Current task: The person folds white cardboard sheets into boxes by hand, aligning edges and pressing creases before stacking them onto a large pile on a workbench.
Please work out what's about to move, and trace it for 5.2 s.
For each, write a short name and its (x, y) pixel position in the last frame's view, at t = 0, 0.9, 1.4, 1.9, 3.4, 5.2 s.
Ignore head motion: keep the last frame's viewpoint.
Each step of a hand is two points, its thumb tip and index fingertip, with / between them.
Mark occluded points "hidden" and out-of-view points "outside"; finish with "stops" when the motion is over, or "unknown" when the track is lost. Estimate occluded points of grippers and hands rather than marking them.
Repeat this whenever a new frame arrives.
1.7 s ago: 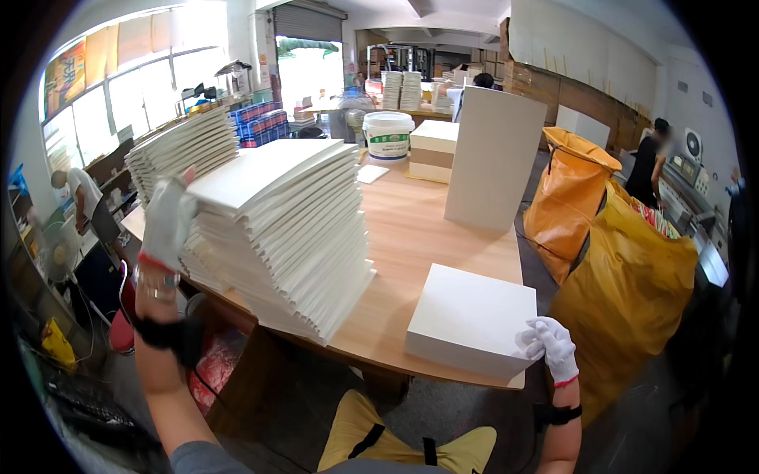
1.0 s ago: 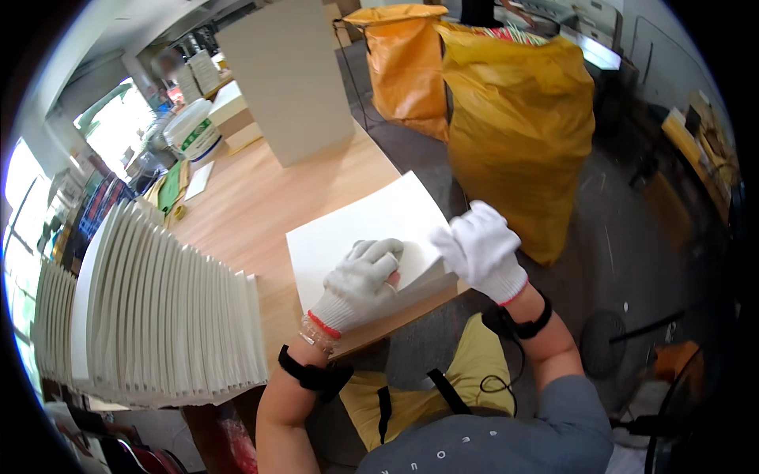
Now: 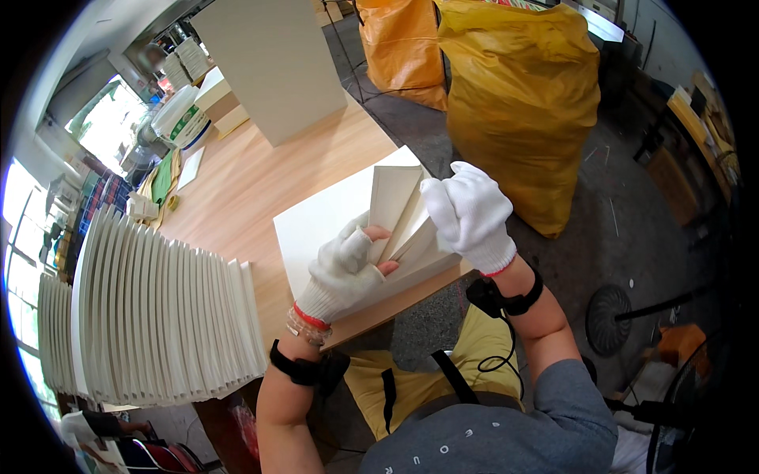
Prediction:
bundle of white sheets: (350, 217) (348, 218) (347, 217) (342, 215) (345, 216) (274, 236)
left hand: (389, 265)/(388, 229) (382, 257)/(394, 240) (384, 257)/(398, 234) (396, 257)/(393, 230) (397, 258)/(406, 231) (212, 325)/(205, 295)
right hand: (430, 197)/(425, 184) (429, 206)/(423, 189) (428, 208)/(428, 201) (433, 210)/(427, 197) (432, 210)/(429, 208) (439, 183)/(428, 191)

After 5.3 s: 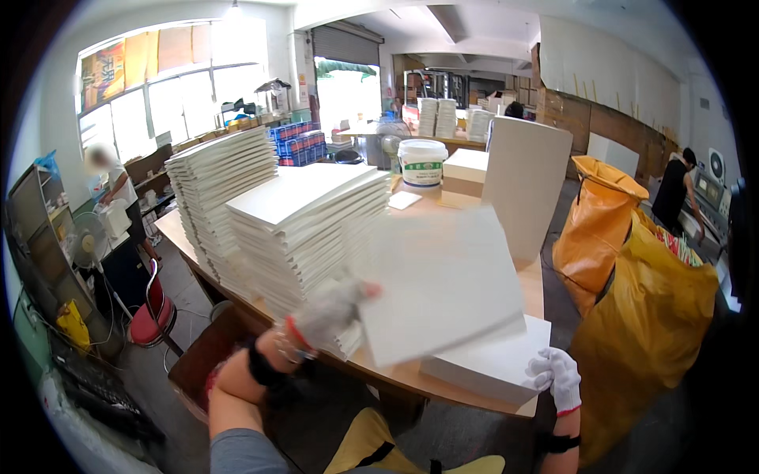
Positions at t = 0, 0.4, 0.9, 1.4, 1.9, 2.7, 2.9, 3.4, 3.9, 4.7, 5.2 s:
bundle of white sheets: (436, 282) (290, 161) (312, 178) stops
bundle of white sheets: (500, 353) (500, 353) (500, 353) (506, 329) (507, 328) (505, 326) (503, 324) stops
left hand: (374, 283)/(377, 268) (245, 170)/(248, 173) (306, 272)/(286, 237) (491, 370)/(493, 366) (488, 373)/(490, 358) (487, 364)/(504, 355) (492, 374)/(505, 357) (491, 367)/(503, 358) (492, 363)/(505, 358) (497, 362)/(512, 355) (491, 370)/(510, 357)
right hand: (554, 351)/(543, 352) (548, 351)/(538, 354) (557, 369)/(560, 361) (534, 361)/(541, 368) (544, 351)/(548, 344) (541, 353)/(546, 343) (542, 351)/(546, 342) (541, 353)/(545, 342) (541, 356)/(543, 349) (539, 354)/(540, 351) (541, 353)/(541, 355)

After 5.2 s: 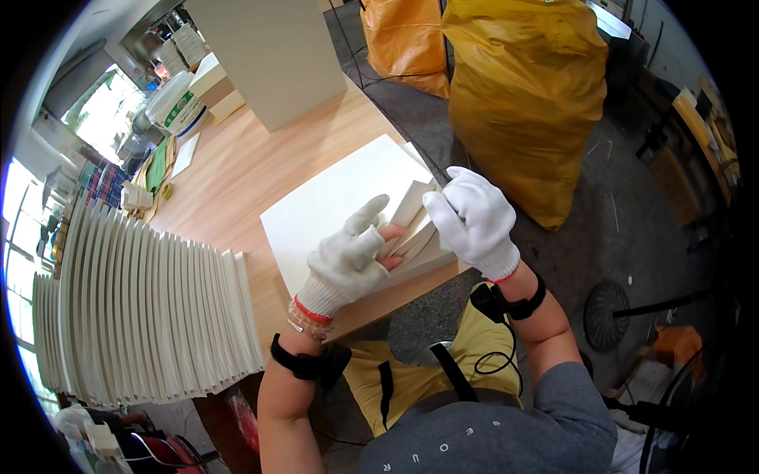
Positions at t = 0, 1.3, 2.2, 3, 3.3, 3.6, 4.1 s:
bundle of white sheets: (339, 207) (340, 208) (351, 213) (49, 285) (63, 293) stops
bundle of white sheets: hidden hidden hidden (349, 235) (349, 235) (349, 235) (362, 206)
left hand: (389, 259)/(396, 229) (393, 260)/(398, 235) (288, 261)/(279, 238) (47, 344)/(50, 337) (48, 352)/(56, 337) (121, 413)/(94, 397) (377, 256)/(374, 252)
right hand: (430, 203)/(432, 206) (432, 205)/(440, 210) (443, 195)/(422, 188) (428, 187)/(419, 197) (430, 183)/(425, 192) (455, 178)/(445, 178) (452, 233)/(449, 229)

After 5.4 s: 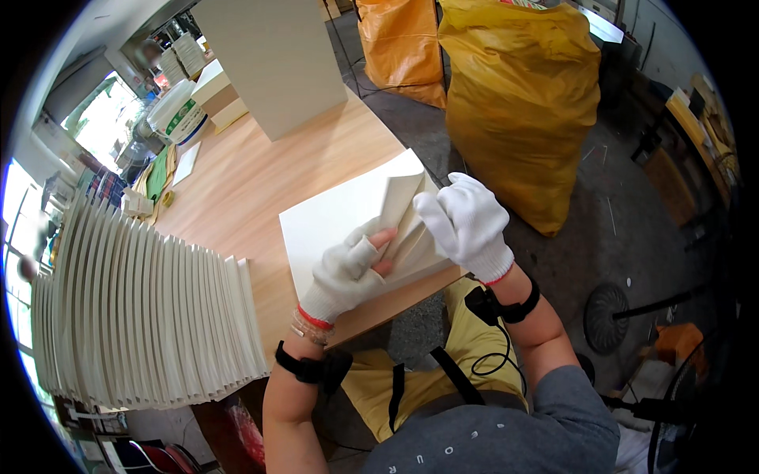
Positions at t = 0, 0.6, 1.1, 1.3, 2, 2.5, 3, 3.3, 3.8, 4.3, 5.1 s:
left hand: (390, 263)/(387, 234) (380, 255)/(390, 236) (388, 267)/(388, 241) (384, 260)/(391, 242) (393, 264)/(387, 237) (395, 263)/(396, 237) (385, 257)/(400, 235) (398, 266)/(397, 237) (391, 262)/(406, 235) (393, 262)/(397, 221) (294, 255)/(275, 247)
right hand: (428, 209)/(425, 198) (428, 208)/(425, 200) (430, 211)/(425, 196) (429, 212)/(426, 206) (431, 211)/(430, 212) (425, 204)/(432, 214) (426, 208)/(435, 219) (429, 211)/(432, 218) (425, 205)/(444, 224) (446, 184)/(440, 201) (439, 207)/(426, 206)

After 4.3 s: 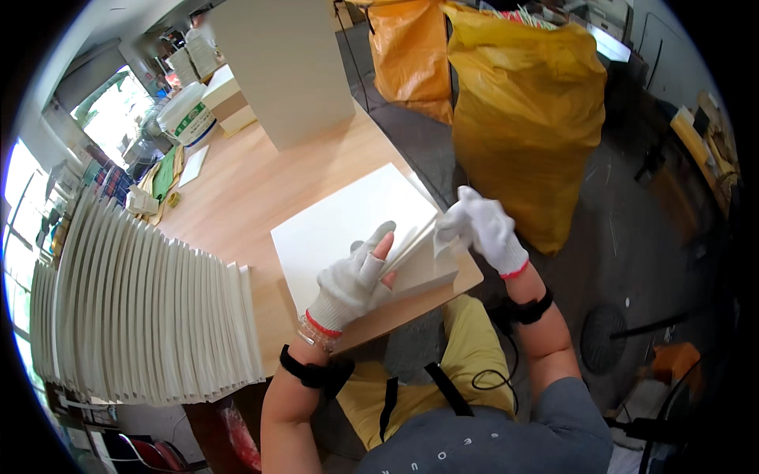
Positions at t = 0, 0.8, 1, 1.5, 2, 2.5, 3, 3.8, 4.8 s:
bundle of white sheets: (352, 230) (362, 237) (361, 230) (165, 263) (70, 259) (56, 280) stops
left hand: (392, 277)/(397, 237) (296, 265)/(278, 255) (300, 271)/(295, 248) (121, 367)/(128, 347) (40, 325)/(47, 320) unknown
right hand: (447, 204)/(440, 219) (439, 225)/(427, 223) (445, 224)/(428, 215) (442, 206)/(431, 222) (438, 212)/(428, 223) (439, 214)/(430, 225) (453, 226)/(442, 224) (453, 243)/(464, 240) (433, 215)/(436, 211)

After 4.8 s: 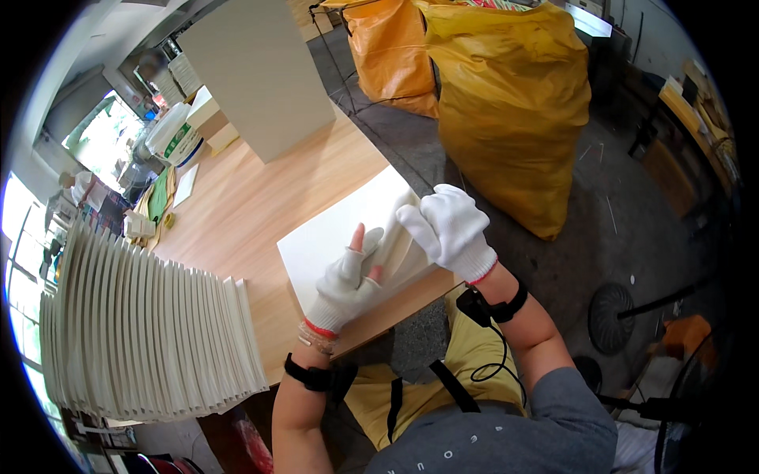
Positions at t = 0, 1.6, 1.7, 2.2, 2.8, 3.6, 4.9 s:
bundle of white sheets: (349, 235) (343, 239) (343, 239) (334, 235) stops
left hand: (383, 272)/(375, 242) (387, 275)/(381, 253) (386, 274)/(382, 253) (382, 265)/(382, 248) (387, 266)/(385, 247) (389, 271)/(389, 245) (392, 271)/(392, 248)
right hand: (412, 215)/(415, 211) (408, 208)/(420, 216) (409, 210)/(419, 216) (416, 221)/(415, 219) (413, 219)/(416, 221) (414, 219)/(417, 221) (414, 218)/(435, 231)

